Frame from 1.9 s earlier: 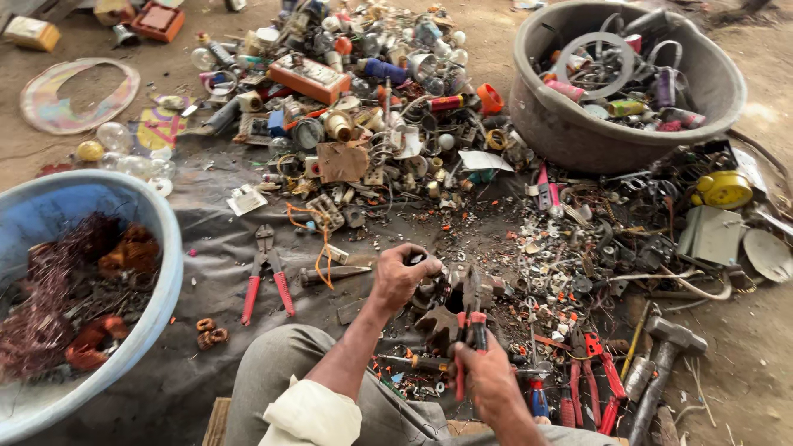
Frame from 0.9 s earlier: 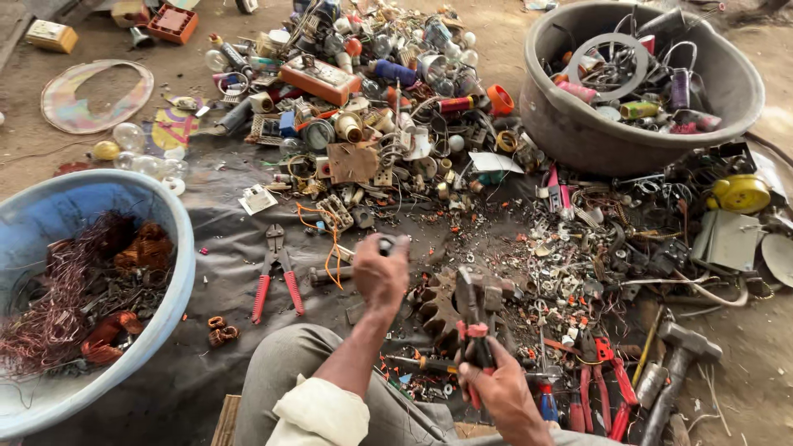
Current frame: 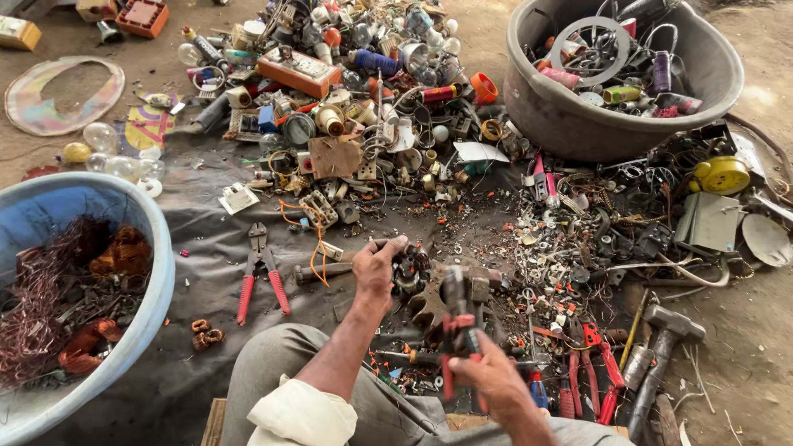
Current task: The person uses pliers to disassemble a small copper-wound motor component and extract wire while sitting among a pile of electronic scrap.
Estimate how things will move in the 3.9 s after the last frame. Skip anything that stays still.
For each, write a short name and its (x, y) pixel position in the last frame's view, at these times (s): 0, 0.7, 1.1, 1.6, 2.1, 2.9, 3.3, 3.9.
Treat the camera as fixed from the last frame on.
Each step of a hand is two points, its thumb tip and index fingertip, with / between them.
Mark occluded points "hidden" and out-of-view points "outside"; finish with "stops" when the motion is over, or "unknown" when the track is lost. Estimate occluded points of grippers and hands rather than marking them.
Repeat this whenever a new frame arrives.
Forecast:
red and black handled pliers: (460, 323) (440, 333) (458, 320) (470, 324) (494, 313) (502, 308) (481, 335) (470, 328)
small copper-wound motor component: (409, 266) (393, 262) (416, 272) (417, 281) (420, 281) (383, 261) (374, 249) (410, 274)
left hand: (401, 241)/(399, 244) (389, 238)/(384, 245) (418, 256)/(408, 257) (418, 249)/(418, 248) (427, 262)/(422, 261) (377, 231)/(388, 234) (378, 226)/(365, 234) (413, 247)/(399, 258)
right hand: (454, 363)/(452, 331) (439, 373)/(440, 355) (453, 364)/(454, 352) (460, 362)/(460, 341) (474, 354)/(480, 315) (490, 357)/(489, 339) (479, 377)/(476, 342) (461, 373)/(462, 350)

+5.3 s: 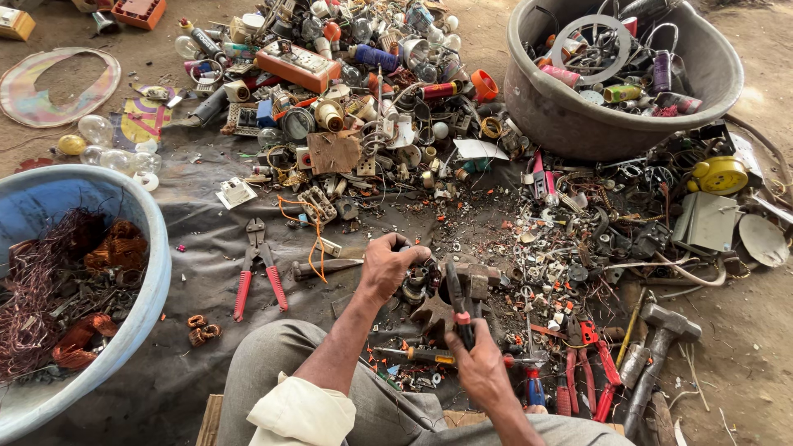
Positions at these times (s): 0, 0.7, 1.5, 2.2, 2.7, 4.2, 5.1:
red and black handled pliers: (462, 318) (472, 314) (513, 297) (527, 301) (542, 300) (455, 317) (468, 315)
left hand: (426, 251)/(414, 254) (419, 252)/(407, 256) (427, 250)/(421, 249) (417, 247)/(417, 248) (412, 254)/(398, 255) (410, 243)/(401, 247) (412, 244)/(411, 242)
right hand: (448, 331)/(460, 336) (459, 329)/(467, 328) (494, 307)/(497, 301) (511, 308)/(510, 304) (524, 305)/(528, 302) (449, 355)/(446, 325) (464, 343)/(462, 318)

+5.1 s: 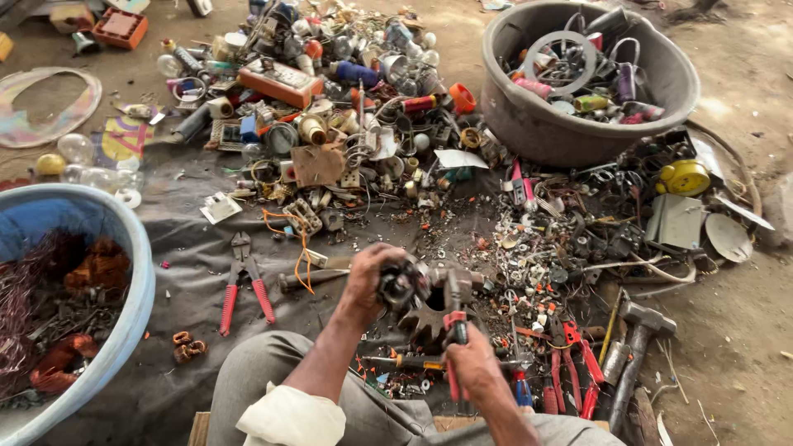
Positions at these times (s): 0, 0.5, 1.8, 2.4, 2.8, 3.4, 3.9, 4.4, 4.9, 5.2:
red and black handled pliers: (455, 320) (477, 319) (444, 313) (458, 314) (463, 303) (501, 307) (499, 306) (481, 316) (444, 325) (448, 324)
small copper-wound motor component: (400, 282) (386, 258) (405, 275) (396, 270) (392, 265) (410, 278) (396, 261) (404, 274) (407, 278) (409, 280)
left hand: (399, 251)/(398, 248) (382, 235)/(369, 246) (403, 254)/(395, 256) (389, 241)/(384, 243) (391, 247)/(378, 257) (418, 262)/(408, 266) (405, 250)/(388, 254) (405, 249)/(397, 254) (411, 253)/(401, 258) (412, 254)/(404, 257)
right hand: (451, 347)/(449, 322) (467, 351)/(467, 332) (437, 346)/(435, 333) (447, 344)/(448, 321) (455, 339)/(454, 307) (488, 338)/(495, 303) (478, 340)/(486, 303) (466, 350)/(469, 331) (442, 365)/(436, 343) (444, 365)/(436, 336)

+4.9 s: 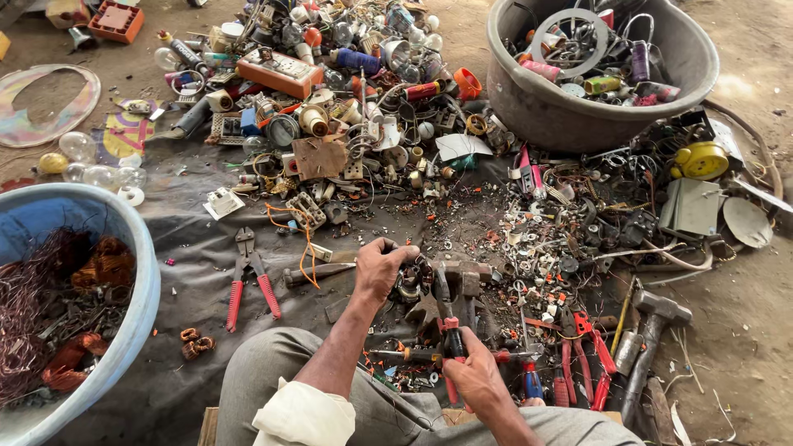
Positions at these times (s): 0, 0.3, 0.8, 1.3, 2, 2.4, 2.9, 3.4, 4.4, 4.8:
red and black handled pliers: (450, 323) (453, 322) (439, 332) (447, 328) (437, 331) (438, 341) (465, 318) (477, 310) (449, 322) (452, 318)
small copper-wound motor component: (410, 276) (412, 279) (389, 267) (393, 267) (397, 265) (387, 262) (418, 290) (432, 300) (408, 265) (413, 270)
left hand: (413, 251)/(403, 256) (415, 253)/(406, 256) (379, 240)/(373, 254) (384, 244)/(375, 254) (393, 243)/(383, 256) (380, 240)/(374, 252) (426, 269)/(418, 273) (434, 274)/(429, 277) (395, 243)/(388, 257) (402, 247)/(392, 261)
right hand: (449, 364)/(442, 341) (450, 363)/(442, 334) (441, 373)/(433, 340) (448, 373)/(446, 349) (437, 374)/(431, 341) (438, 390)/(426, 357) (460, 358)/(457, 340) (461, 339)/(466, 322) (447, 361)/(444, 345) (452, 356)/(447, 341)

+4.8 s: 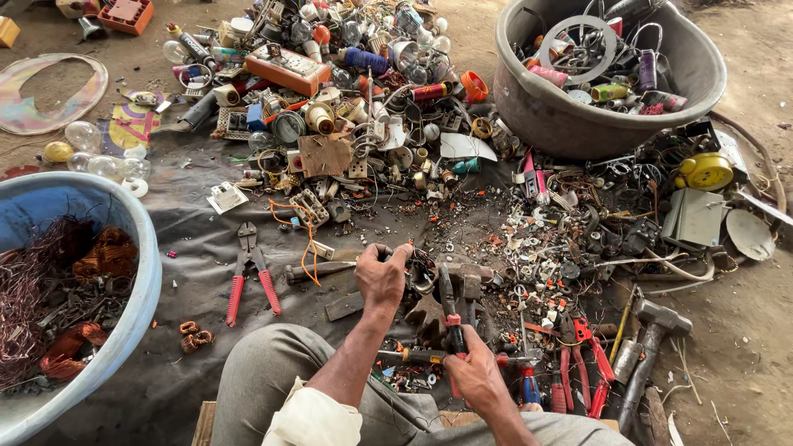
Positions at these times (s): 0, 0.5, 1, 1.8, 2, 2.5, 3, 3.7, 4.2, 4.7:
red and black handled pliers: (452, 320) (451, 321) (433, 334) (475, 313) (477, 311) (493, 309) (478, 319) (446, 320) (465, 313) (432, 336)
small copper-wound motor component: (415, 270) (414, 263) (395, 257) (409, 264) (409, 260) (430, 289) (387, 259) (410, 270) (424, 275) (380, 257)
left hand: (404, 247)/(394, 261) (419, 247)/(407, 245) (408, 237)/(394, 251) (424, 254)/(406, 248) (425, 248)/(413, 250) (440, 268)/(425, 266) (383, 234)/(362, 248) (412, 246)/(396, 258) (429, 258)/(415, 263) (378, 233)/(363, 247)
right hand: (451, 358)/(447, 342) (445, 356)/(440, 342) (434, 374)/(430, 357) (461, 349)/(462, 323) (463, 345)/(466, 328) (475, 333)/(481, 311) (469, 357)/(467, 337) (451, 358)/(443, 335) (459, 348)/(458, 327) (439, 381)/(428, 357)

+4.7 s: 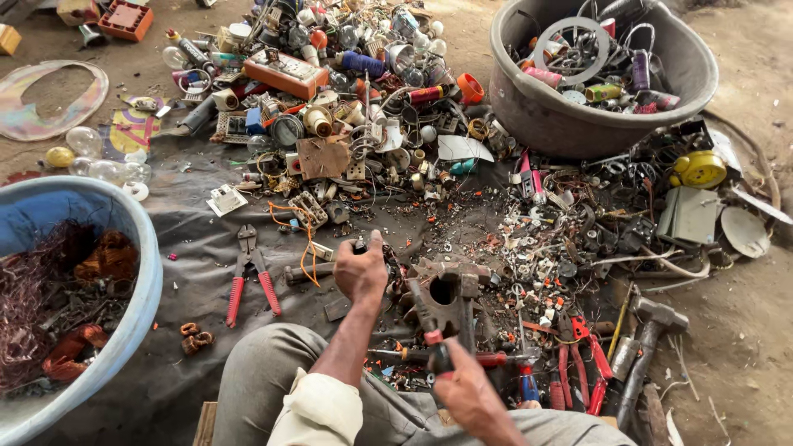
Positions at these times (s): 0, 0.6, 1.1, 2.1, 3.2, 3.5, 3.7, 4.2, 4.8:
red and black handled pliers: (432, 336) (475, 316) (497, 304) (494, 316) (440, 326) (441, 325) (441, 325) (456, 324) (461, 326)
small copper-wound motor component: (380, 258) (391, 257) (402, 263) (378, 255) (400, 261) stops
left hand: (378, 233)/(364, 247) (389, 233)/(383, 242) (417, 250)/(400, 257) (385, 235)/(364, 247) (419, 249)/(393, 254) (422, 251)/(395, 256) (422, 253)/(397, 256) (404, 240)/(389, 251) (397, 236)/(399, 242)
right hand: (439, 380)/(428, 356) (463, 354)/(464, 339) (477, 339)/(485, 313) (480, 347)/(482, 330) (438, 366)/(438, 354) (441, 367)/(435, 345) (439, 364)/(437, 351) (454, 363)/(449, 337) (456, 365)/(452, 338)

